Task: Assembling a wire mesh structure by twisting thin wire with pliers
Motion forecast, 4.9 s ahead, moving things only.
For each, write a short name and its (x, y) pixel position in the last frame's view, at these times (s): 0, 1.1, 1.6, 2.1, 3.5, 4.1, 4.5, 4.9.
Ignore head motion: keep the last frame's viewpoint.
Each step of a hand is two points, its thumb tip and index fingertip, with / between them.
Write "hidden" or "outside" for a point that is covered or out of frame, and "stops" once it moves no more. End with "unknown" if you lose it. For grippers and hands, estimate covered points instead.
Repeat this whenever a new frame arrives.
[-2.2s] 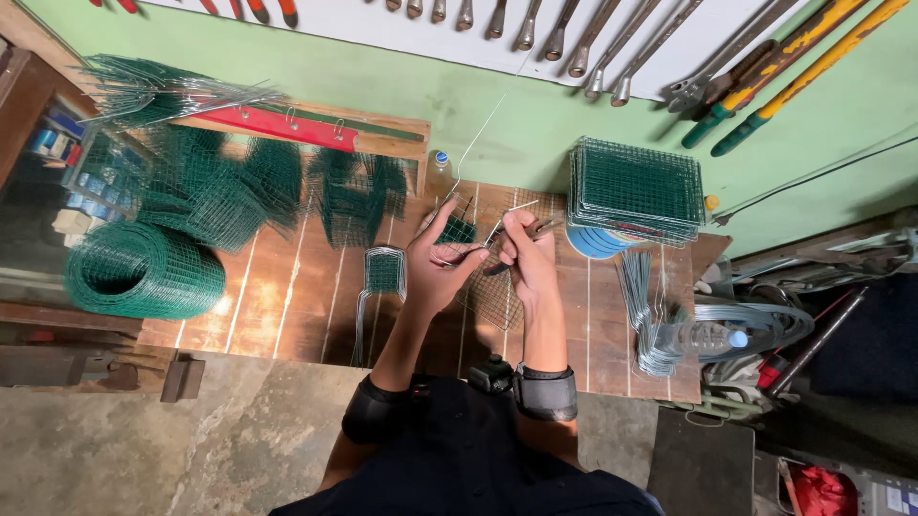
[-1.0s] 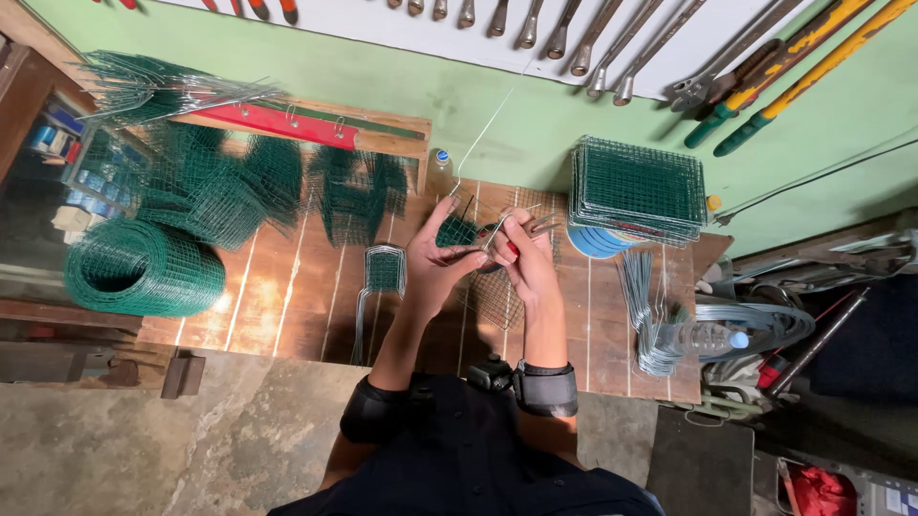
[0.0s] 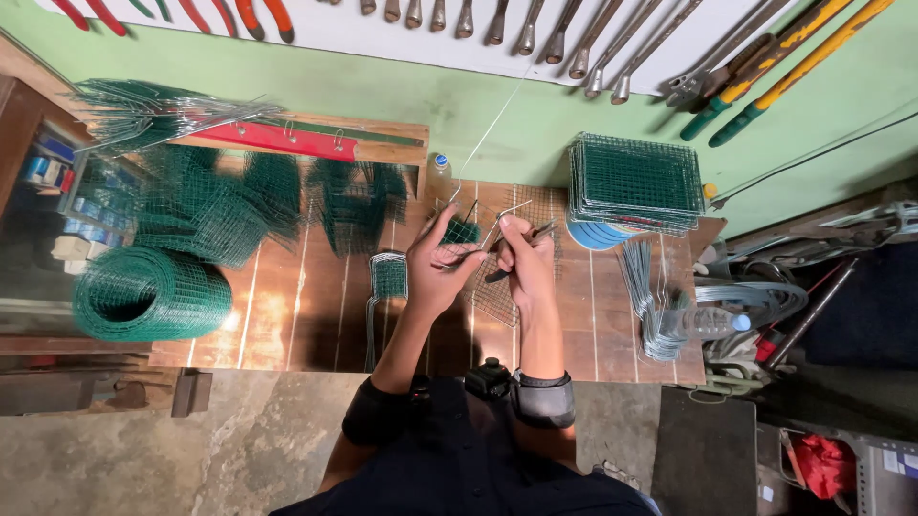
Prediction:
red and black handled pliers: (518, 254) (504, 260) (494, 263) (492, 262) (482, 263) (489, 263) (483, 265) (485, 270)
bent silver wire frame: (468, 222) (458, 226) (446, 226) (441, 225) (445, 229) stops
small square of green wire mesh: (458, 232) (445, 236) (436, 237) stops
left hand: (481, 253)/(454, 204) (463, 262)/(444, 198) (454, 255)/(443, 208) (453, 258)/(437, 210) (457, 265)/(442, 215) (449, 266)/(437, 215) (449, 259)/(431, 208) (454, 268)/(433, 205)
right hand: (506, 222)/(503, 224) (495, 228)/(500, 232) (483, 229)/(489, 233) (477, 228)/(475, 225) (486, 233)/(485, 233) (485, 233)/(487, 234) (480, 233)/(481, 233) (484, 242)/(483, 238)

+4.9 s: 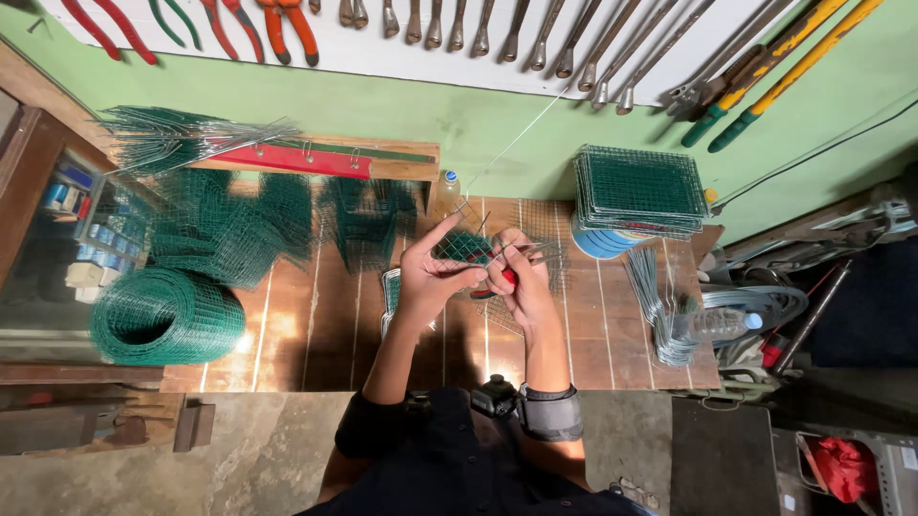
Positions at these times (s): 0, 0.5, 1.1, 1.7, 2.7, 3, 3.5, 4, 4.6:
red and black handled pliers: (508, 275) (508, 272) (505, 263) (506, 262) (519, 248) (514, 251) (518, 250) (527, 239) (500, 275)
bent silver wire frame: (472, 234) (464, 231) (465, 240) (468, 243) (482, 249) (482, 251) (484, 251) (473, 243) (465, 238)
left hand: (479, 273)/(456, 215) (468, 263)/(439, 204) (469, 273)/(446, 216) (466, 279)/(448, 218) (466, 285)/(462, 226) (463, 290)/(466, 231) (466, 289)/(471, 232) (469, 283)/(460, 225) (463, 259)/(454, 229)
right hand: (506, 248)/(505, 244) (524, 239)/(499, 246) (496, 253)/(498, 260) (490, 260)/(497, 263) (488, 275)/(508, 261) (493, 283)/(509, 266) (494, 284)/(512, 264) (495, 264)/(514, 245) (502, 239)/(488, 272)

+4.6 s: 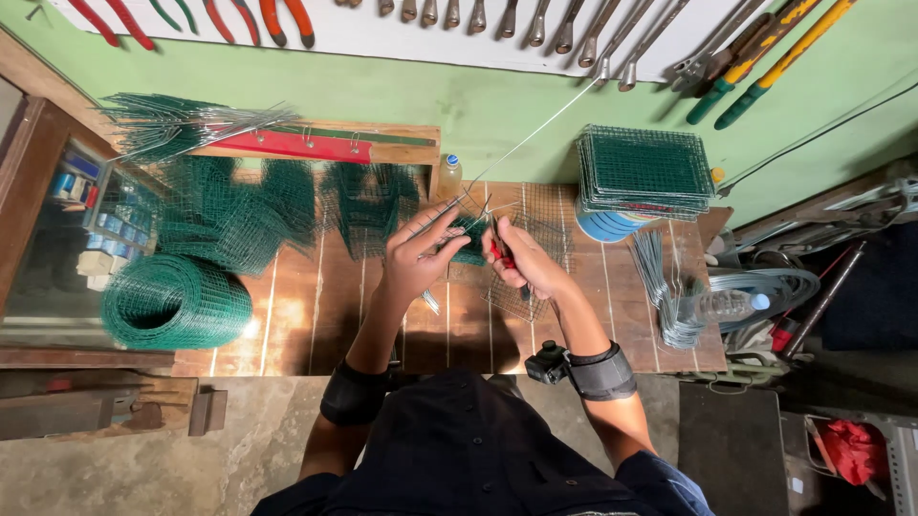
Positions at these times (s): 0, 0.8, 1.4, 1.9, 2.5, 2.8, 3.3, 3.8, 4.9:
red and black handled pliers: (502, 254) (506, 258) (512, 264) (505, 250) (512, 246) (513, 248) (516, 248) (529, 245) (515, 273)
bent silver wire frame: (466, 216) (469, 221) (468, 225) (468, 220) (468, 227) (469, 230) (474, 233) (475, 228) (482, 230)
small square of green wire mesh: (456, 225) (461, 229) (460, 233) (461, 225) (458, 234) (461, 237) (466, 240) stops
left hand: (464, 237)/(455, 206) (471, 246)/(461, 212) (471, 249)/(459, 211) (472, 255)/(451, 192) (474, 262)/(452, 202) (476, 266)/(456, 204) stops
right hand: (504, 217)/(490, 251) (508, 219)/(495, 258) (511, 224)/(504, 261) (509, 233)/(509, 263) (504, 246)/(507, 246) (504, 253)/(517, 254) (505, 252)/(514, 241) (516, 243)/(511, 242) (528, 245)/(504, 271)

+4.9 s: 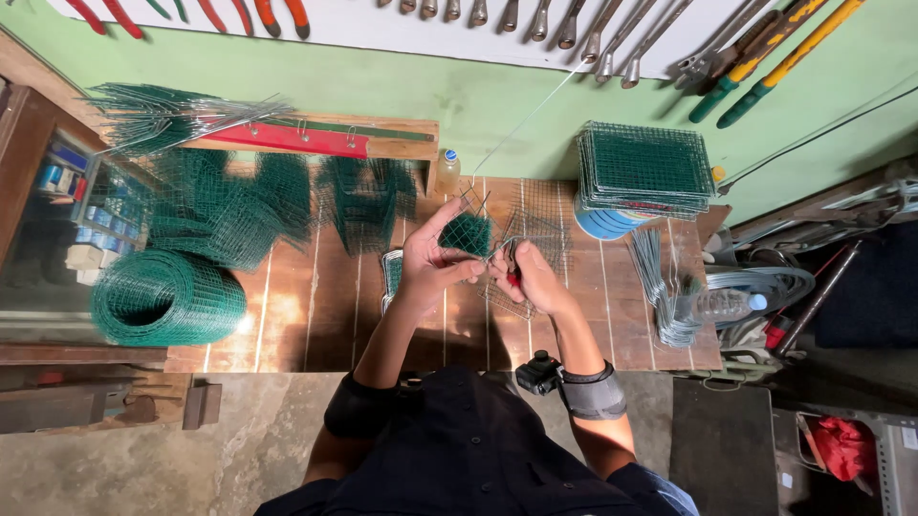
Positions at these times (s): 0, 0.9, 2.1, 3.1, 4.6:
red and black handled pliers: (512, 268) (520, 278) (518, 275) (520, 274) (519, 243)
left hand: (477, 265)/(457, 201) (477, 271)/(467, 206) (470, 266)/(462, 206) (478, 273)/(473, 210) (485, 262)/(448, 187)
right hand: (526, 241)/(501, 266) (534, 250)/(501, 276) (519, 248)/(504, 278) (523, 254)/(512, 282) (520, 247)/(508, 239)

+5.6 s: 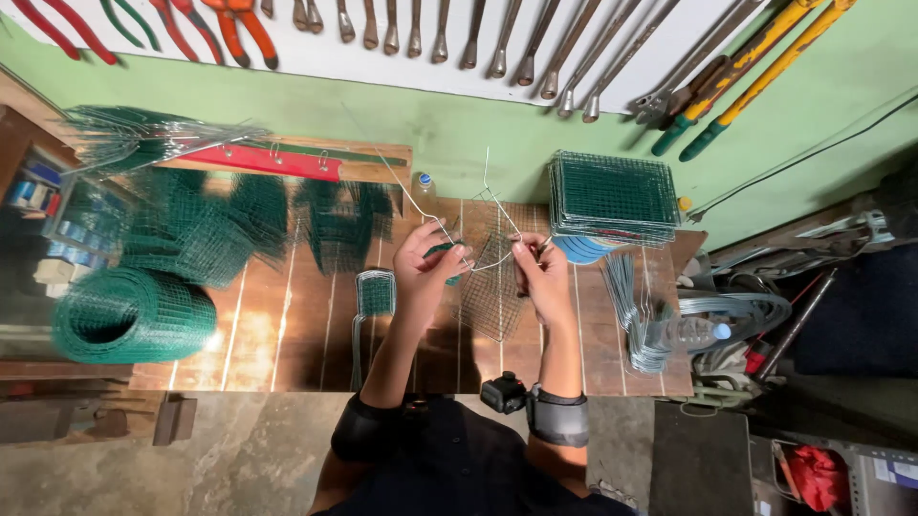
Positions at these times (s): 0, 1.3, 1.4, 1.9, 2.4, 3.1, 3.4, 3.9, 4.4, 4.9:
red and black handled pliers: (534, 255) (539, 275) (538, 275) (541, 274) (541, 271) (536, 270) (538, 272) (536, 269) (529, 268) (525, 251)
bent silver wire frame: (478, 241) (507, 247) (506, 248) (507, 248) (509, 245) (510, 249) (510, 249) (510, 249) (494, 242) (474, 233)
small square of green wire mesh: (480, 232) (510, 239) (509, 239) (512, 239) (514, 238) (516, 242) (517, 242) (512, 243) (497, 238) (477, 230)
left hand: (459, 250)/(446, 219) (486, 262)/(481, 253) (486, 262)/(482, 255) (490, 264)/(484, 256) (490, 259)/(484, 248) (504, 265)/(486, 243) (503, 266)/(486, 246) (500, 264)/(487, 247) (491, 266)/(481, 249) (472, 260)/(460, 244)
right hand: (518, 245)/(511, 242) (552, 254)/(539, 247) (551, 255)/(539, 247) (555, 249)/(545, 242) (550, 247)/(542, 230) (556, 237)/(556, 241) (562, 238)/(559, 244) (553, 233)/(551, 238) (536, 237)/(531, 223) (504, 249)/(523, 210)

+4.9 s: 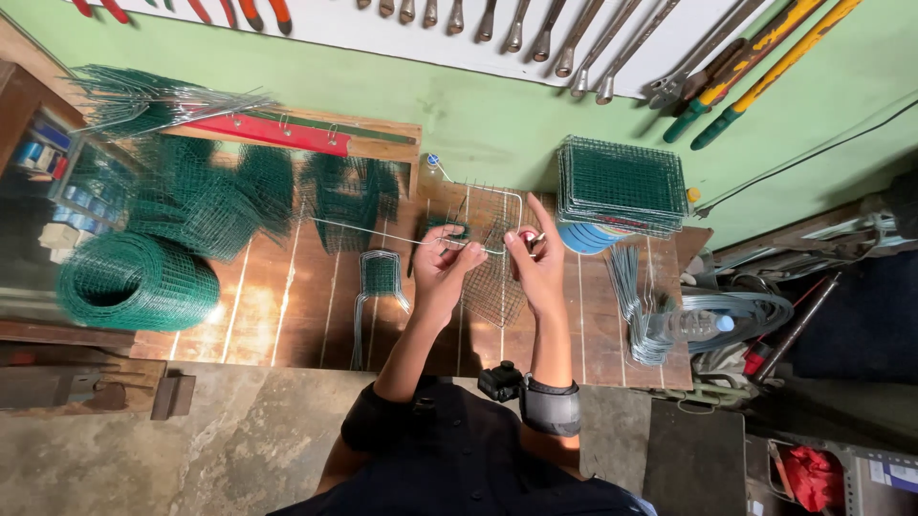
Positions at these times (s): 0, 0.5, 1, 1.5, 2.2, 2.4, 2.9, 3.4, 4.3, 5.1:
red and black handled pliers: (528, 239) (513, 247) (501, 258) (490, 258) (497, 244) (500, 242) (478, 255) (468, 243) (451, 238) (454, 240)
bent silver wire frame: (478, 219) (458, 216) (451, 216) (442, 208) (439, 207) (439, 208) (439, 208) (427, 196) (421, 206) (427, 209)
small square of green wire mesh: (480, 216) (459, 214) (452, 212) (443, 202) (440, 198) (439, 198) (440, 197) (432, 189) (423, 195) (430, 199)
left hand: (474, 247)/(464, 230) (453, 243)/(444, 228) (444, 241)/(435, 226) (439, 233)/(428, 216) (437, 227)/(423, 212) (438, 227)/(425, 213) (434, 230)/(420, 215) stops
right hand: (507, 236)/(528, 198) (491, 242)/(506, 213) (473, 255)/(487, 225) (468, 252)/(468, 235) (473, 252)/(463, 233) (471, 252)/(462, 230) (460, 241)/(464, 235) (460, 232)/(462, 220) (449, 237)/(442, 243) (454, 238)/(451, 238)

